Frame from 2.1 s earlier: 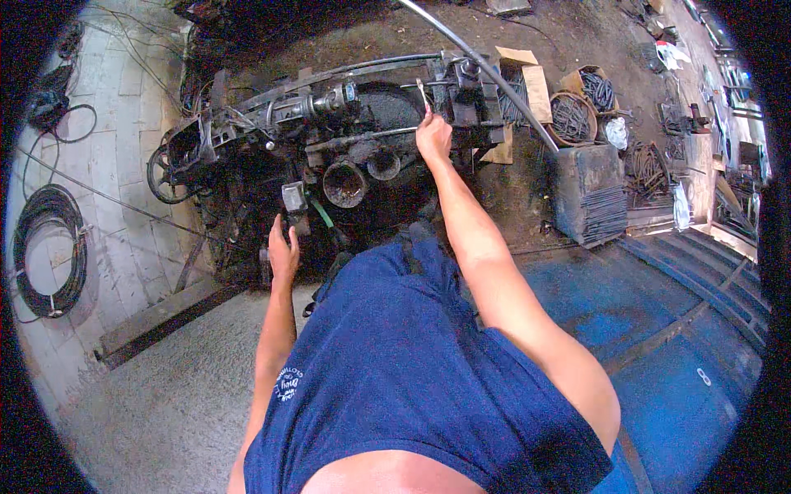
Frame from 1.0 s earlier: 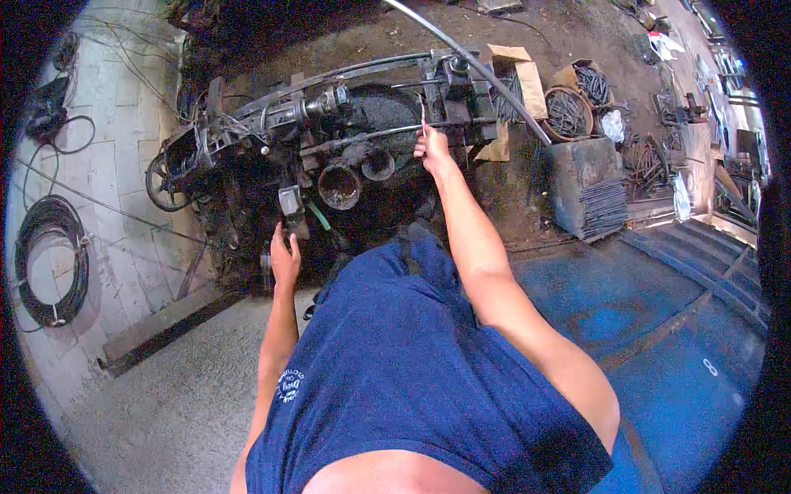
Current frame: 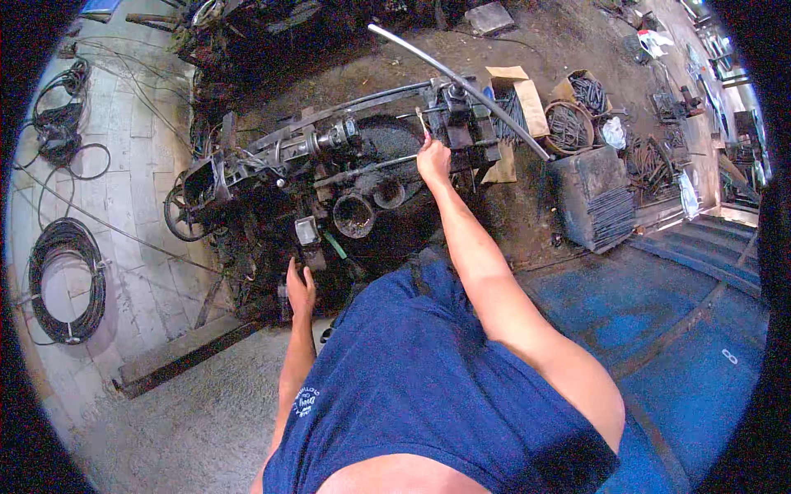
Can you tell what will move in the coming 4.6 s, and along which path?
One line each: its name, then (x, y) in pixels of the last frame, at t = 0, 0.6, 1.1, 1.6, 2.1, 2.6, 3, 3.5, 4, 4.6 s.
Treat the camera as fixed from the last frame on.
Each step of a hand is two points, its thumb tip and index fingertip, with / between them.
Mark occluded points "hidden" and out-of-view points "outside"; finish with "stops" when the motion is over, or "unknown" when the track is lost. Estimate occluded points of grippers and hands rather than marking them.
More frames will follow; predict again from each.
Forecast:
thin metal rod tool: (424, 127) (427, 129) (477, 184) (481, 163) (475, 181) (474, 179) (471, 171) (478, 202) (430, 216) (237, 191)
left hand: (306, 268)/(291, 256) (308, 266)/(294, 254) (316, 259)/(303, 247) (322, 265)/(307, 254) (322, 258)/(309, 250) (312, 284)/(300, 278) (303, 299)/(290, 296) (284, 269)/(273, 265) (242, 269)/(234, 261) (173, 198)/(182, 201)
right hand: (428, 136)/(428, 149) (430, 142)/(431, 154) (478, 196)/(481, 195) (477, 167)/(482, 169) (480, 189)/(484, 188) (475, 191)/(484, 189) (468, 178)/(469, 177) (481, 224)/(482, 223) (424, 250)/(425, 247) (238, 202)/(249, 201)

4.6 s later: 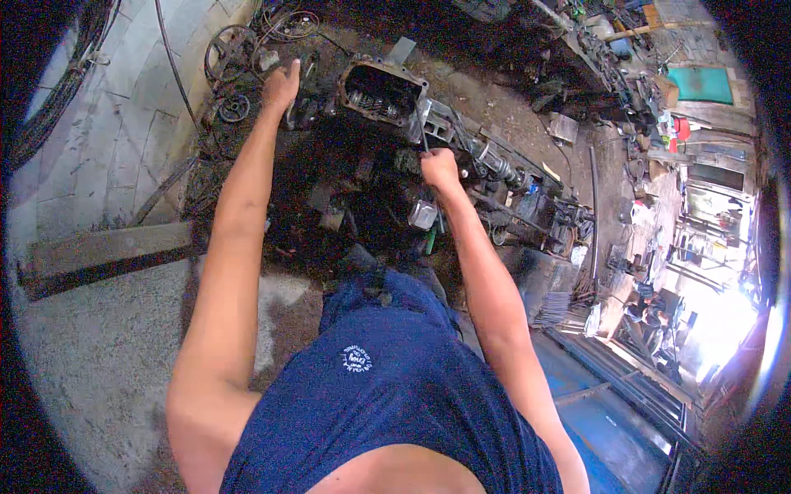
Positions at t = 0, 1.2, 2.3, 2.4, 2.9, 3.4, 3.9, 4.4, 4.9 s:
thin metal rod tool: (425, 143) (403, 168) (364, 150) (368, 149) (503, 231) (529, 255) (532, 240) (531, 253) (531, 253)
left hand: (300, 60)/(290, 69) (279, 60)/(289, 85) (285, 43)/(285, 72) (292, 36)/(283, 63) (319, 70)/(291, 45) (370, 237)/(357, 230) (416, 241)/(407, 243) (447, 230)/(421, 230) (513, 148)/(507, 136)
right hand: (423, 156)/(425, 161) (394, 140)/(388, 137) (376, 121)/(375, 118) (376, 120)/(377, 119) (496, 248)/(489, 250) (519, 267)/(517, 267) (526, 240)/(527, 241) (575, 213)/(573, 208) (566, 196)/(558, 189)

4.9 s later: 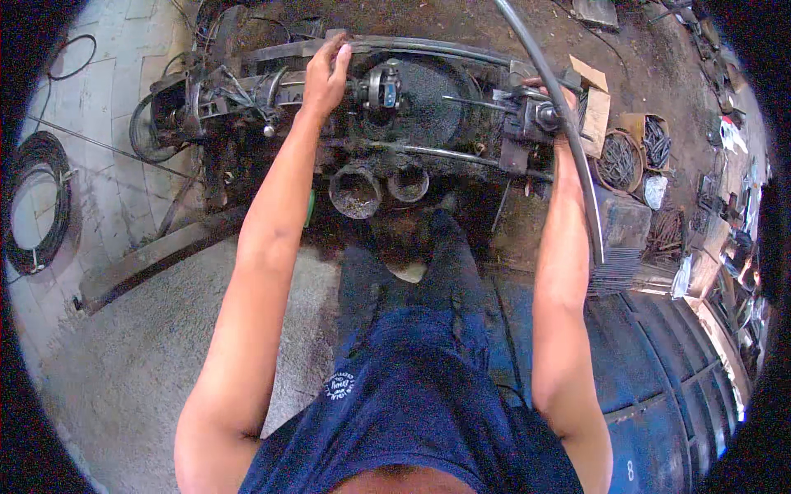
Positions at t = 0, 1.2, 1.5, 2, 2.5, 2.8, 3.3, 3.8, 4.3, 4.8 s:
sliding vise with long bar handle: (540, 117) (494, 108) (497, 112) (497, 116) (496, 117) (498, 119) (494, 118) (495, 121) (493, 122) (493, 106)
left hand: (345, 48)/(341, 35) (346, 52)/(341, 34) (344, 52)/(342, 32) (350, 54)/(342, 33) (352, 57)/(343, 34) (353, 58)/(343, 35) (352, 59)/(343, 37) (353, 59)/(345, 37) (354, 59)/(345, 36) (372, 55)/(343, 33)
right hand: (545, 89)/(529, 80) (494, 86)/(492, 75) (498, 86)/(495, 74) (502, 82)/(496, 74) (505, 81)/(496, 75) (502, 83)/(496, 72) (504, 75)/(491, 77) (505, 72)/(488, 77) (503, 72)/(488, 76) (531, 120)/(536, 113)

